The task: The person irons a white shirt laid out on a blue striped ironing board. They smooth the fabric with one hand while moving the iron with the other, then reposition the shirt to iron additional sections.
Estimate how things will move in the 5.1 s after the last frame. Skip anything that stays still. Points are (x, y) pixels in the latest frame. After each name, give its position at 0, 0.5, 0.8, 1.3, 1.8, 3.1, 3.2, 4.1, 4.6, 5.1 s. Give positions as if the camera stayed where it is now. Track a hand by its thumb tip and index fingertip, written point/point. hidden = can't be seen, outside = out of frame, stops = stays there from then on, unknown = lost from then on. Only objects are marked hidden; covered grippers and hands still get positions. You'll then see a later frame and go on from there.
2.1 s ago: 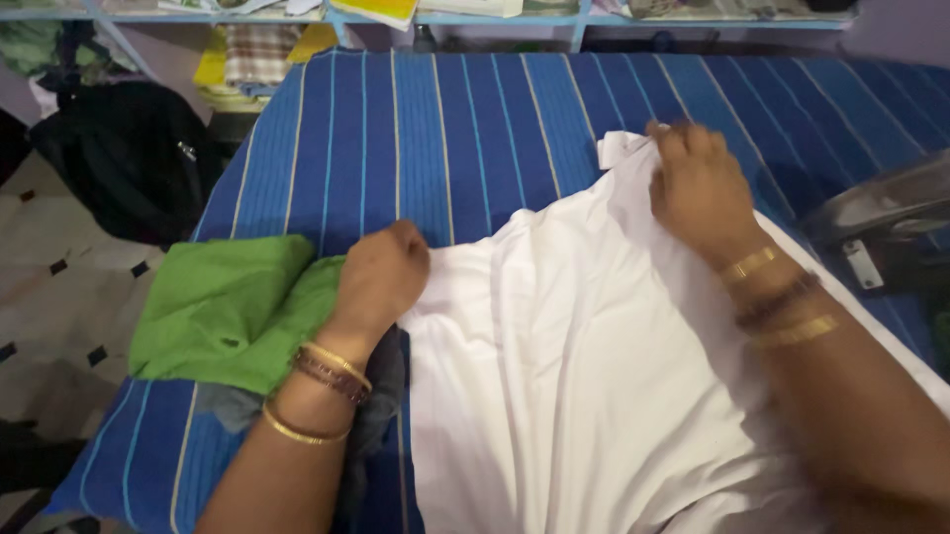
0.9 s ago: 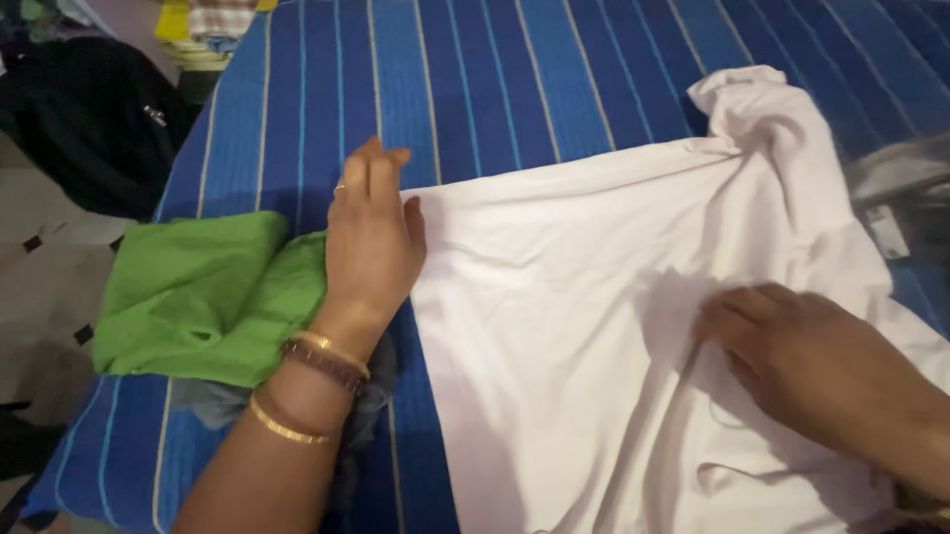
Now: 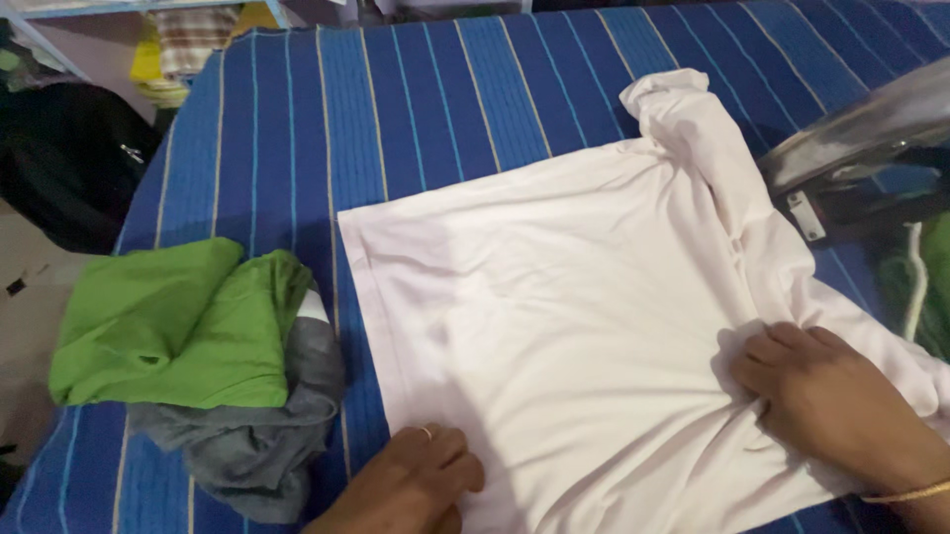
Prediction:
white long-sleeved shirt: (616, 341) (618, 348) (585, 334) stops
silver iron with black handle: (868, 160) (868, 160) (868, 160) (863, 149) (790, 225) (443, 349) (432, 334) (359, 230) (408, 377) (312, 257)
left hand: (446, 506)/(466, 490) (479, 522)/(485, 494) (475, 503)/(477, 491) outside/(532, 482) (446, 484)/(437, 470) (443, 492)/(431, 494) (445, 491)/(433, 493) (451, 459)/(400, 405) (447, 468)/(425, 477) (436, 485)/(420, 485)
right hand: (770, 408)/(747, 379) (780, 400)/(748, 361) (853, 319)/(860, 293) (836, 201)/(849, 217) (752, 215)/(765, 230) (472, 322)/(458, 239) (453, 305)/(442, 225) (363, 210)/(341, 134) (459, 359)/(405, 286) (319, 240)/(285, 165)

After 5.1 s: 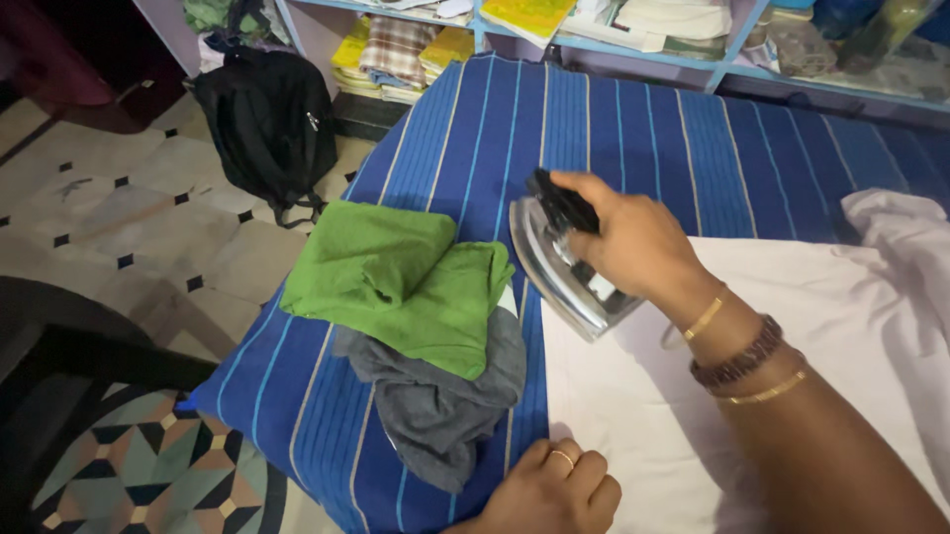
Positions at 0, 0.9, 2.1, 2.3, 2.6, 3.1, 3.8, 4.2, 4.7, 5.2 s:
silver iron with black handle: (567, 260) (624, 465) (615, 259) (676, 335) (754, 437) (691, 317) (654, 252) (783, 423) (814, 385) (757, 241)
left hand: (593, 505)/(580, 497) outside/(505, 468) (623, 517)/(593, 411) (623, 516)/(591, 411) (618, 515)/(590, 412) (624, 518)/(599, 414) (623, 518)/(608, 423) (624, 513)/(593, 409) outside/(669, 442) outside/(667, 450)
right hand: (570, 247)/(562, 178) (652, 478)/(605, 374) (623, 243)/(622, 168) (681, 320)/(684, 243) (767, 433)/(768, 344) (692, 304)/(680, 230) (657, 235)/(656, 162) (798, 416)/(797, 329) (815, 377)/(809, 292) (760, 228)/(768, 158)

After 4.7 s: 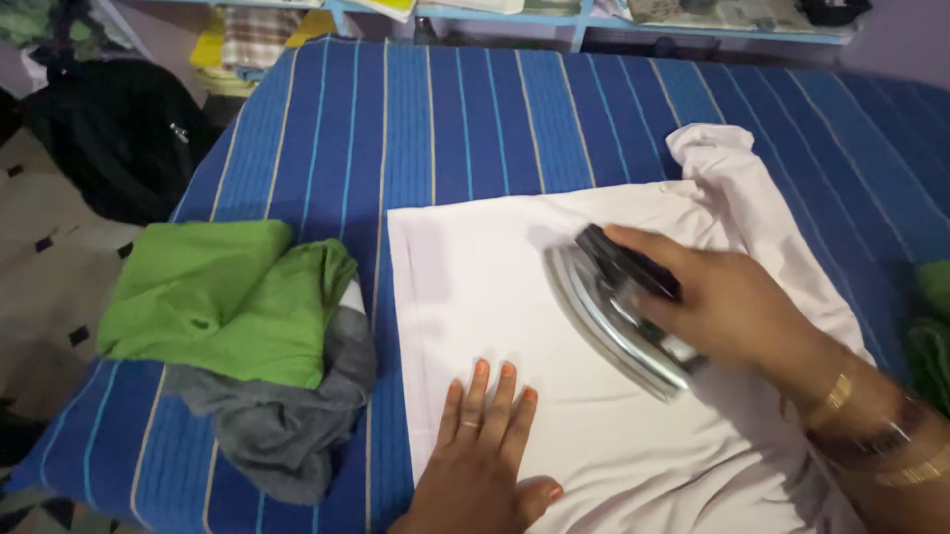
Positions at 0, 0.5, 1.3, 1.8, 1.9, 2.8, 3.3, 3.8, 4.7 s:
silver iron with black handle: (623, 311) (571, 185) (696, 334) (651, 226) (661, 246) (699, 329) (702, 330) (665, 251) (652, 310)
left hand: (559, 498)/(524, 395) (564, 497)/(525, 402) (559, 488)/(523, 394) (559, 493)/(523, 392) (556, 501)/(527, 398) (635, 180)/(628, 177) (635, 179)/(627, 180) (587, 180)/(586, 159) (534, 372)/(497, 296)
right hand: (621, 303)/(609, 225) (569, 172)/(564, 103) (710, 320)/(722, 237) (654, 205)/(666, 134) (663, 231)/(676, 158) (711, 317)/(730, 246) (711, 316)/(728, 245) (671, 222)/(682, 159) (654, 300)/(645, 229)

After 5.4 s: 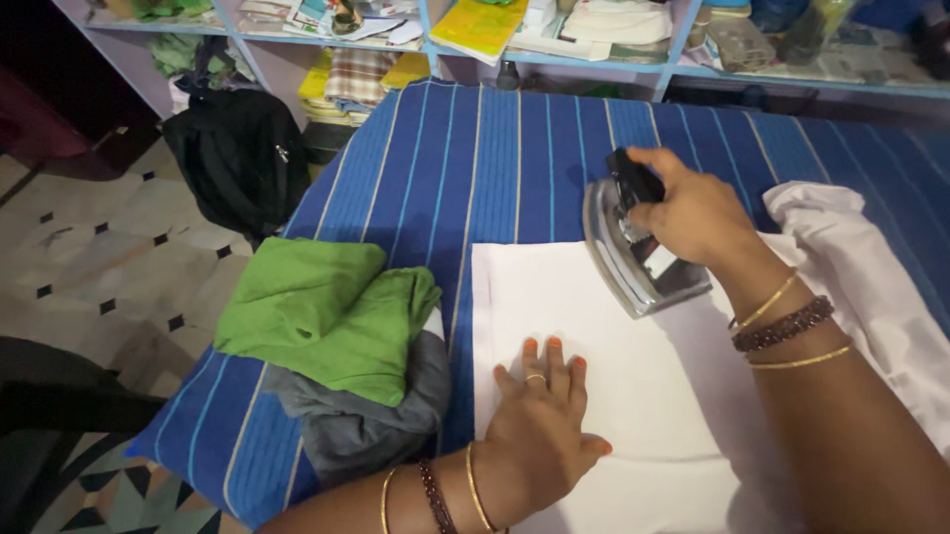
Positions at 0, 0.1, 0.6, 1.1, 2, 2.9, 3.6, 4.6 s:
silver iron with black handle: (638, 240) (639, 239) (717, 397) (666, 441) (593, 277) (754, 309) (740, 265) (627, 232)
left hand: (603, 444)/(573, 359) (592, 445)/(560, 359) (523, 409)/(515, 366) (521, 373)/(516, 312) (521, 360)/(517, 294) (607, 447)/(598, 361) (607, 458)/(587, 363) (582, 458)/(538, 390)
right hand: (635, 219)/(638, 157) (633, 215)/(640, 153) (736, 389)/(740, 301) (672, 439)/(658, 342) (596, 253)/(593, 182) (765, 284)/(782, 214) (740, 243)/(755, 171) (624, 214)/(627, 142)

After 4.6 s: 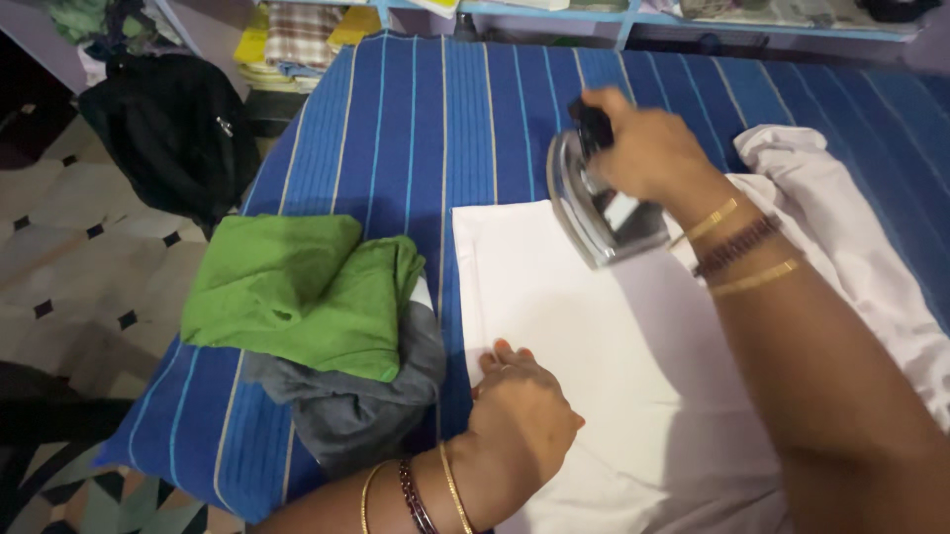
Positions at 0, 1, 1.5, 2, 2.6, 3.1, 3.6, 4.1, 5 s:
silver iron with black handle: (600, 190) (561, 282) (519, 211) (649, 255) (767, 366) (724, 246) (654, 176) (685, 237) (608, 345)
left hand: (568, 416)/(520, 355) (574, 412)/(549, 354) (598, 400)/(557, 338) (604, 411)/(546, 336) (623, 413)/(582, 331) (632, 416)/(607, 327) (637, 417)/(613, 328) (635, 429)/(597, 322) (577, 435)/(547, 278)
right hand: (597, 172)/(596, 96) (560, 275)/(509, 214) (520, 190)/(488, 121) (654, 240)/(644, 155) (776, 346)/(795, 263) (730, 221)/(745, 143) (662, 121)/(681, 70) (695, 215)/(700, 137) (607, 332)/(583, 248)

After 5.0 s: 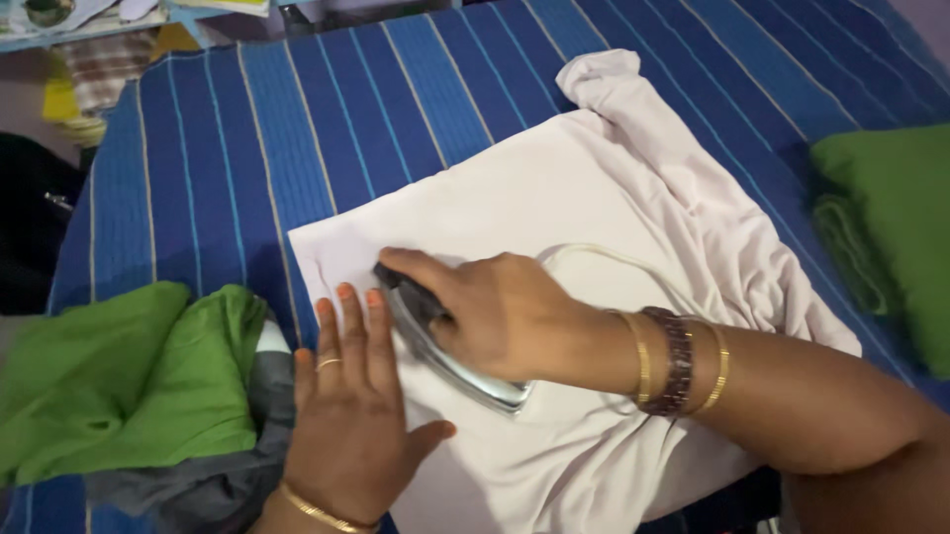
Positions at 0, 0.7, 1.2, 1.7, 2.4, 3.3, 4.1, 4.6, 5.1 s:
silver iron with black handle: (445, 338) (604, 299) (581, 196) (587, 312) (455, 242) outside (762, 60) (797, 105) hidden
left hand: (455, 431)/(370, 287) (483, 417)/(438, 307) (488, 426)/(435, 313) (446, 448)/(406, 322) (483, 400)/(410, 286) (530, 420)/(495, 326) (520, 406)/(502, 320) (505, 408)/(484, 331) (375, 404)/(306, 361)
right hand: (442, 325)/(393, 246) (600, 291)/(562, 211) (580, 175)/(573, 90) (585, 307)/(571, 210) (454, 224)/(407, 137) (920, 232)/outside (764, 95)/(826, 52) (756, 189)/(790, 171) (590, 449)/(566, 422)

